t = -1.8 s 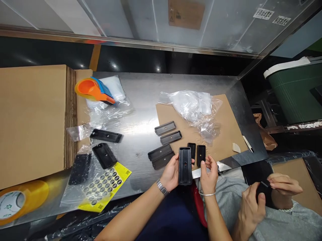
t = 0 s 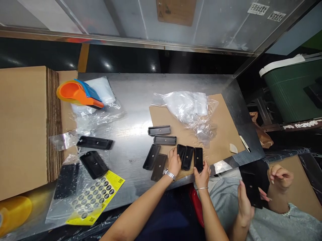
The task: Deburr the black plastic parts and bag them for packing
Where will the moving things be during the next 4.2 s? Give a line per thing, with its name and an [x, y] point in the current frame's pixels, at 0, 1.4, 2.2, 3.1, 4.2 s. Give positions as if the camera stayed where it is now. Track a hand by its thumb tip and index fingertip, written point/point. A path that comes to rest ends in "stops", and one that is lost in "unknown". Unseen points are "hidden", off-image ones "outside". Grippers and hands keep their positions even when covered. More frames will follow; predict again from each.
black plastic shell: [198, 159] [199, 157] [199, 157] [199, 157] [189, 170]
small clear plastic bag: hidden [200, 114] [181, 157] [194, 160] [182, 149]
right hand: [196, 167]/[204, 161] [201, 112]/[201, 112] [202, 151]/[202, 143] [269, 142]/[260, 139] [197, 176]/[193, 176]

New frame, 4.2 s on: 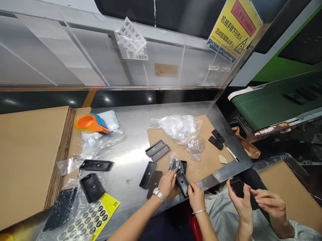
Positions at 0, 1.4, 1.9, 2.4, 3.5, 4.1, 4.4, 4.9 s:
black plastic shell: [183, 183] [195, 173] [196, 169] stops
small clear plastic bag: [176, 165] [195, 172] [196, 168] stops
small clear plastic bag: hidden hidden [189, 126] [188, 129] [173, 184] [175, 185] [177, 174] [166, 164]
right hand: [189, 186]/[186, 187] [222, 188]/[219, 182] [187, 128]/[189, 127] [189, 128]/[190, 128] [186, 166]/[185, 162] [178, 181]/[181, 183] [179, 175]/[180, 179] [183, 178]/[183, 181]

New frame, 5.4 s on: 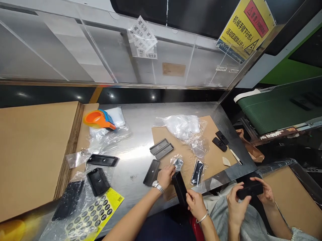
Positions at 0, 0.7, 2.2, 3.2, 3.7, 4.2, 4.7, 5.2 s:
black plastic shell: [180, 189] [182, 190] [187, 182] [187, 173] [189, 169] stops
small clear plastic bag: [177, 164] [182, 174] [187, 181] [188, 173] [189, 169] stops
left hand: [174, 169]/[176, 170] [179, 178]/[178, 181] [183, 178]/[186, 178] [187, 186]/[187, 187] unknown
right hand: [187, 194]/[185, 201] [189, 193]/[187, 196] [192, 176]/[190, 180] [194, 165]/[191, 163] [191, 128]/[193, 127] [194, 129]/[195, 129] [194, 127]/[194, 128] [192, 134]/[190, 136]

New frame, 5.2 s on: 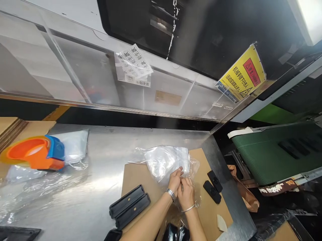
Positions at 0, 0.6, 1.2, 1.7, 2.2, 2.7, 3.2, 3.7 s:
small clear plastic bag: [184, 171] [164, 217] outside outside [140, 237] [155, 232] outside outside
left hand: [183, 169]/[185, 169] [151, 209]/[158, 211] outside outside outside outside outside outside
right hand: [180, 183]/[178, 186] [176, 216]/[175, 222] outside outside unknown

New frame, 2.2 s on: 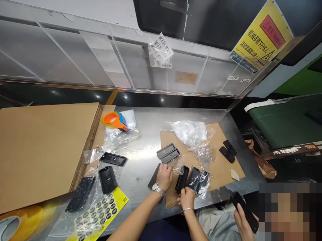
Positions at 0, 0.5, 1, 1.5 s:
black plastic shell: [182, 186] [184, 195] [184, 193] [187, 185]
small clear plastic bag: [176, 166] [184, 168] [178, 174] [185, 181]
left hand: [171, 170]/[173, 169] [181, 178]/[182, 181] [178, 185]/[180, 186] [184, 192]/[185, 195]

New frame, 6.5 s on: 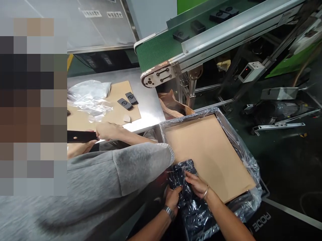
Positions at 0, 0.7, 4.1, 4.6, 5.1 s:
black plastic shell: hidden hidden outside outside [3, 135]
right hand: [185, 177]/[180, 175] [174, 160]/[173, 157] [1, 157]/outside unknown

